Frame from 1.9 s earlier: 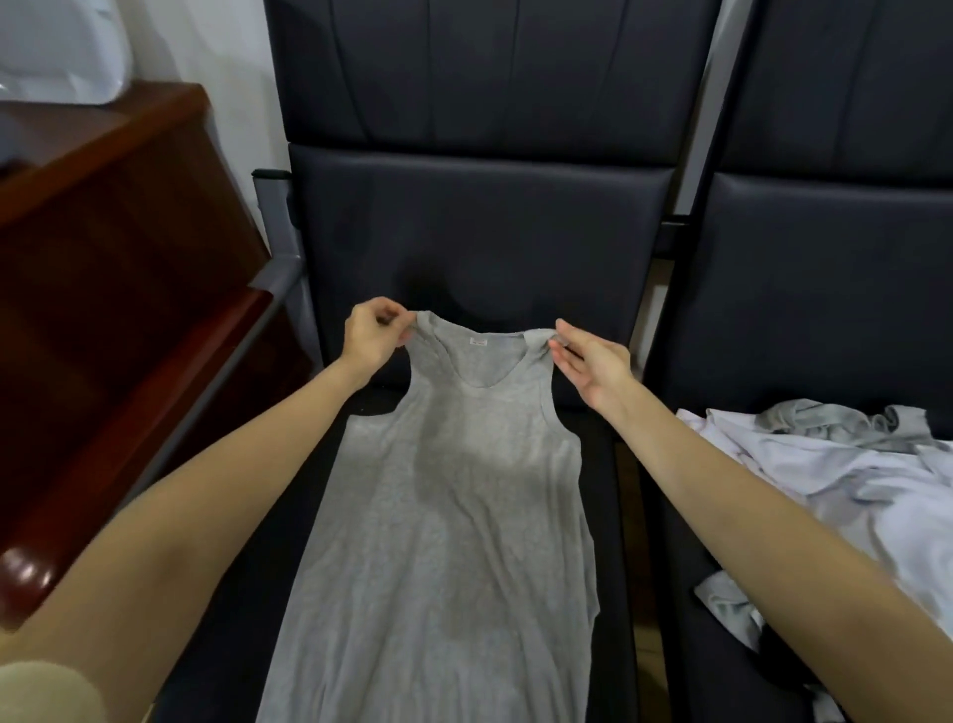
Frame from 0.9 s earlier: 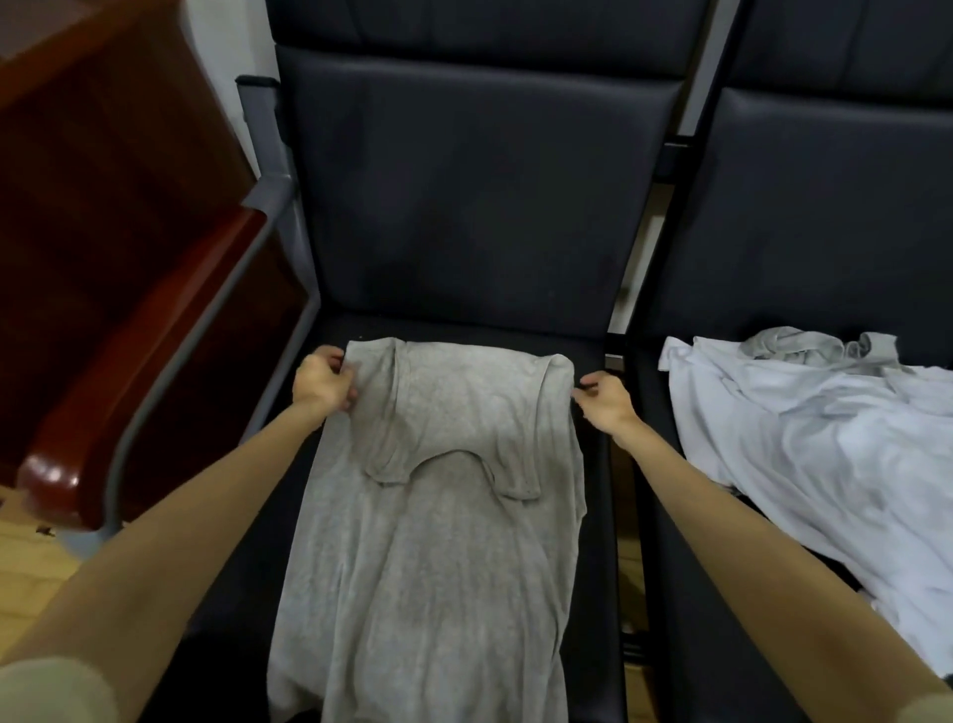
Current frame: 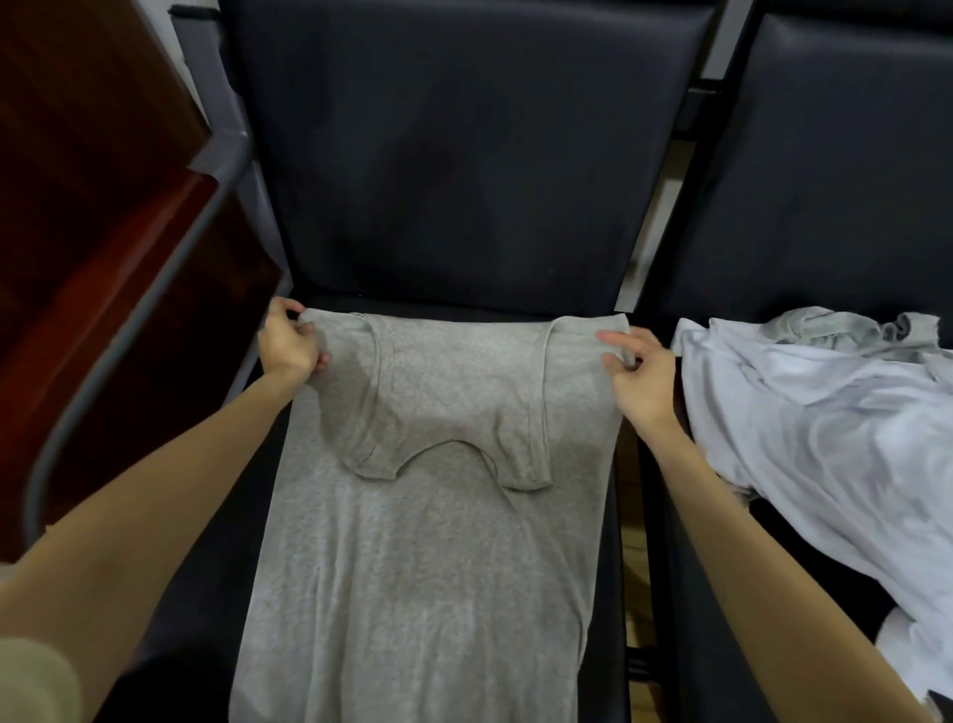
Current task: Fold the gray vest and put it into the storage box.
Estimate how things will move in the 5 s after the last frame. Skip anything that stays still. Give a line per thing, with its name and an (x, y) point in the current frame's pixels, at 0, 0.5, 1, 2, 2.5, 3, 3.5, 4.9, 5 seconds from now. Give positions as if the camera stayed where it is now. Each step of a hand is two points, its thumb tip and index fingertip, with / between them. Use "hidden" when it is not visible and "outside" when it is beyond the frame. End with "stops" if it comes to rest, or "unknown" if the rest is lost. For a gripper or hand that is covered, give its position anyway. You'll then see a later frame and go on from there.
gray vest: (439, 514) (438, 519) (431, 530) (443, 578) (444, 613) (459, 592) (470, 465) (479, 476) (485, 500)
left hand: (303, 322)/(302, 310) (312, 426)/(290, 393) (275, 624)/(238, 631) (183, 650)/(200, 665) (132, 710)/(137, 720) (149, 546)/(164, 524) (284, 359)/(298, 350) (577, 633)/(575, 620) (549, 679)/(547, 665)
right hand: (609, 356)/(599, 335) (578, 439)/(610, 403) (566, 581)/(567, 568) (661, 650)/(652, 663) outside (748, 604)/(735, 584) (676, 423)/(654, 411) (622, 449)/(637, 453) (639, 494)/(655, 494)

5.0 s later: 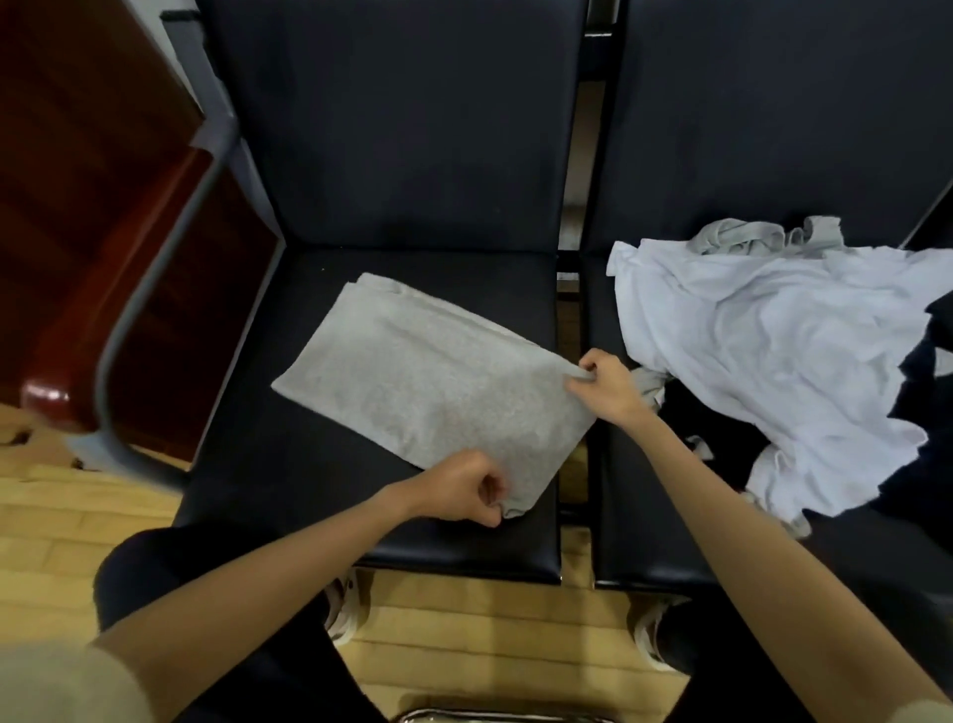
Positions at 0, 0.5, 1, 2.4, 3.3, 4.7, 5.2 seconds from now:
gray vest: (439, 388) (439, 461) (407, 434) (391, 510) (389, 462) outside hidden
left hand: (492, 513)/(490, 503) (424, 572)/(431, 574) (371, 449)/(370, 458) (344, 560)/(347, 567) (326, 452)/(292, 469) outside unknown
right hand: (568, 379)/(580, 377) (586, 481)/(585, 465) (504, 385)/(502, 385) (519, 506)/(524, 501) (451, 417)/(495, 404) (20, 154)/(47, 151) outside

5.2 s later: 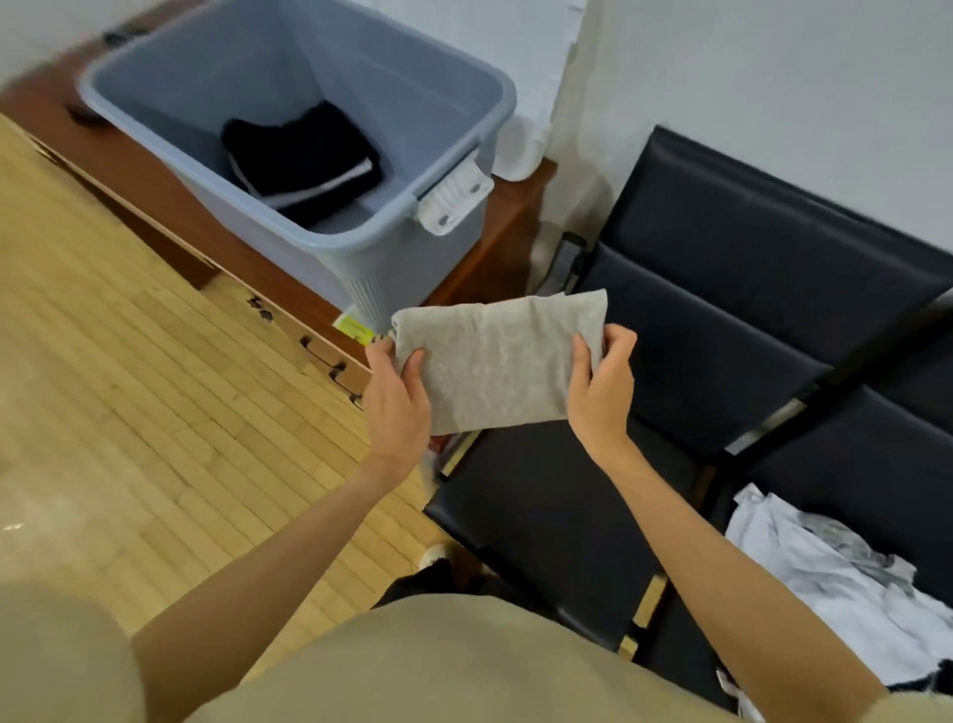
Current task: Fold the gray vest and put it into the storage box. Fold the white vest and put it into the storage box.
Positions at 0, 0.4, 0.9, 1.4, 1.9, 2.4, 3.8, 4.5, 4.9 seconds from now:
gray vest: (499, 362) (408, 141) (272, 38) (280, 110) (277, 118) (231, 80) hidden hidden hidden
white vest: (834, 596) (834, 596) (834, 596) (834, 596) (834, 596) (834, 596) (834, 596) (834, 596) (812, 614)
left hand: (416, 351)/(404, 345) (302, 143)/(284, 138) (222, 64)/(185, 42) (237, 123)/(219, 125) (249, 151)/(226, 154) (355, 54)/(324, 10) (687, 478)/(687, 419) (756, 612)/(765, 591) (747, 611)/(754, 607)
right hand: (578, 338)/(591, 334) (514, 106)/(527, 102) (350, 0)/(354, 3) (340, 92)/(342, 92) (335, 109)/(341, 100) (441, 37)/outside (809, 574)/(850, 557) (785, 666)/(800, 647) (762, 651)/(786, 640)

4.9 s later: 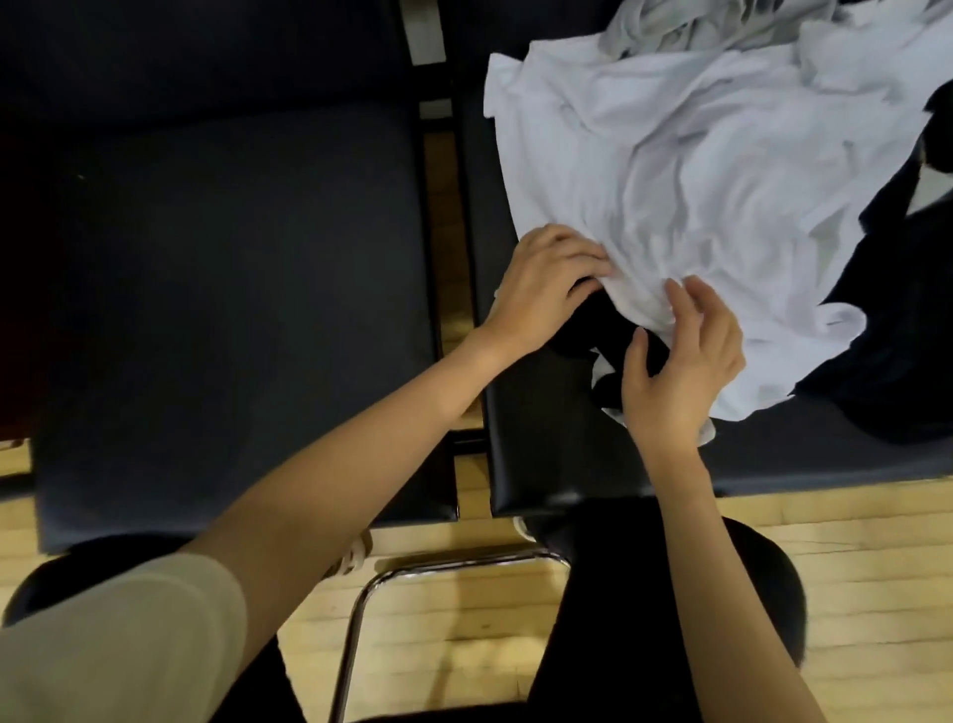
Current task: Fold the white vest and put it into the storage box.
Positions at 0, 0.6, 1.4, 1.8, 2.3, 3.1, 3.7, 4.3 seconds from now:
white vest: (715, 201) (691, 302) outside outside outside outside outside outside
left hand: (597, 286)/(605, 270) (495, 277)/(509, 280) unknown
right hand: (644, 333)/(672, 283) (768, 357)/(757, 303) unknown

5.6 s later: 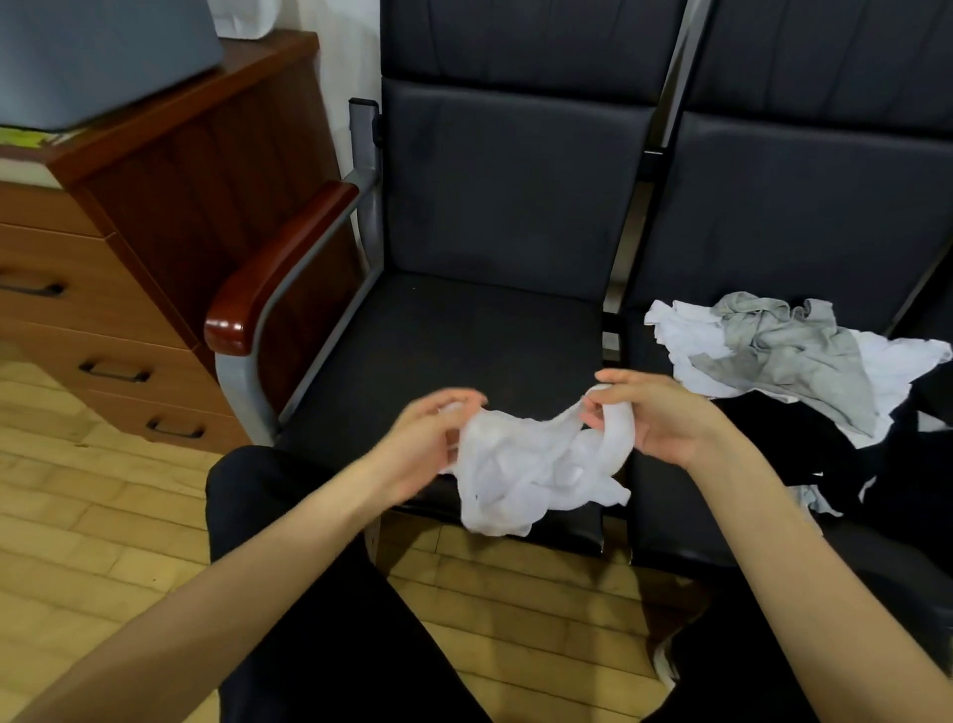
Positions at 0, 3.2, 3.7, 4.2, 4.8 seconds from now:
white vest: (536, 465) (532, 326) (509, 390) (503, 373) (500, 375)
left hand: (481, 407)/(492, 406) outside (471, 195)/(459, 200) (470, 189)/(462, 190) (473, 201)/(469, 204)
right hand: (584, 399)/(587, 381) outside/(669, 35) (605, 223)/(612, 223) (581, 214)/(584, 215) (581, 213)/(582, 215)

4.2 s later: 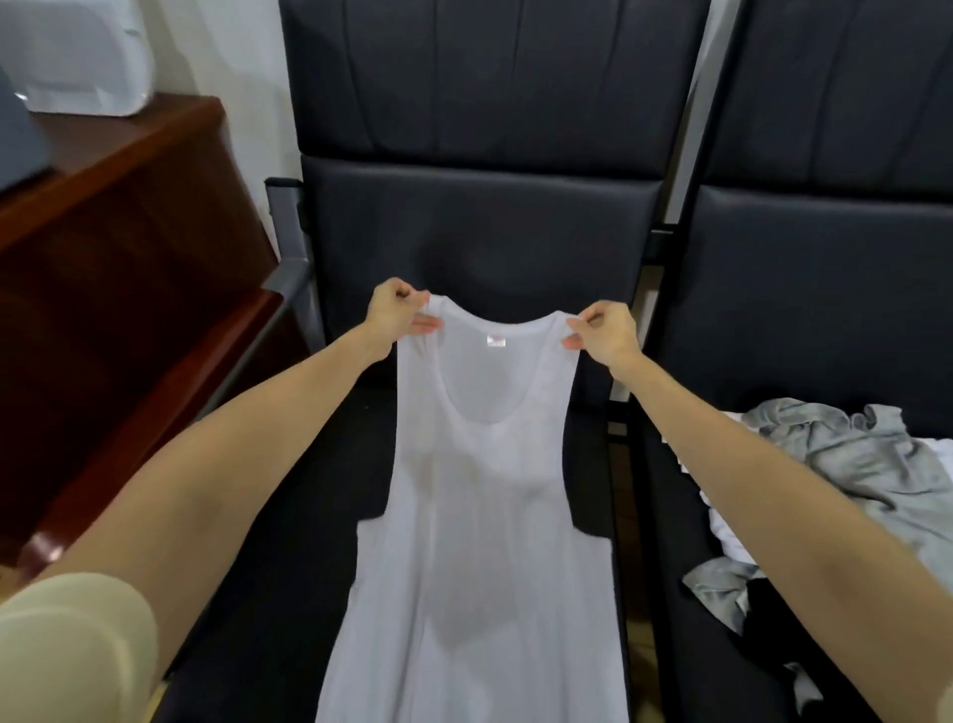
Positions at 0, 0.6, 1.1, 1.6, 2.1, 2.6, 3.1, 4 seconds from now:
white vest: (484, 552) (480, 560) (470, 677) (473, 662) (470, 641) (461, 618) stops
left hand: (426, 295)/(414, 298) (429, 314)/(424, 320) (402, 529)/(401, 533) (403, 577)/(406, 578) (384, 478)/(368, 478) (328, 422)/(318, 418) (347, 444)/(338, 422) (355, 621)/(349, 586)
right hand: (574, 319)/(579, 325) (575, 321)/(576, 324) (577, 530)/(585, 543) (583, 579)/(581, 590) (580, 499)/(597, 497) (621, 456)/(616, 443) (605, 459)/(616, 441) (579, 628)/(575, 630)

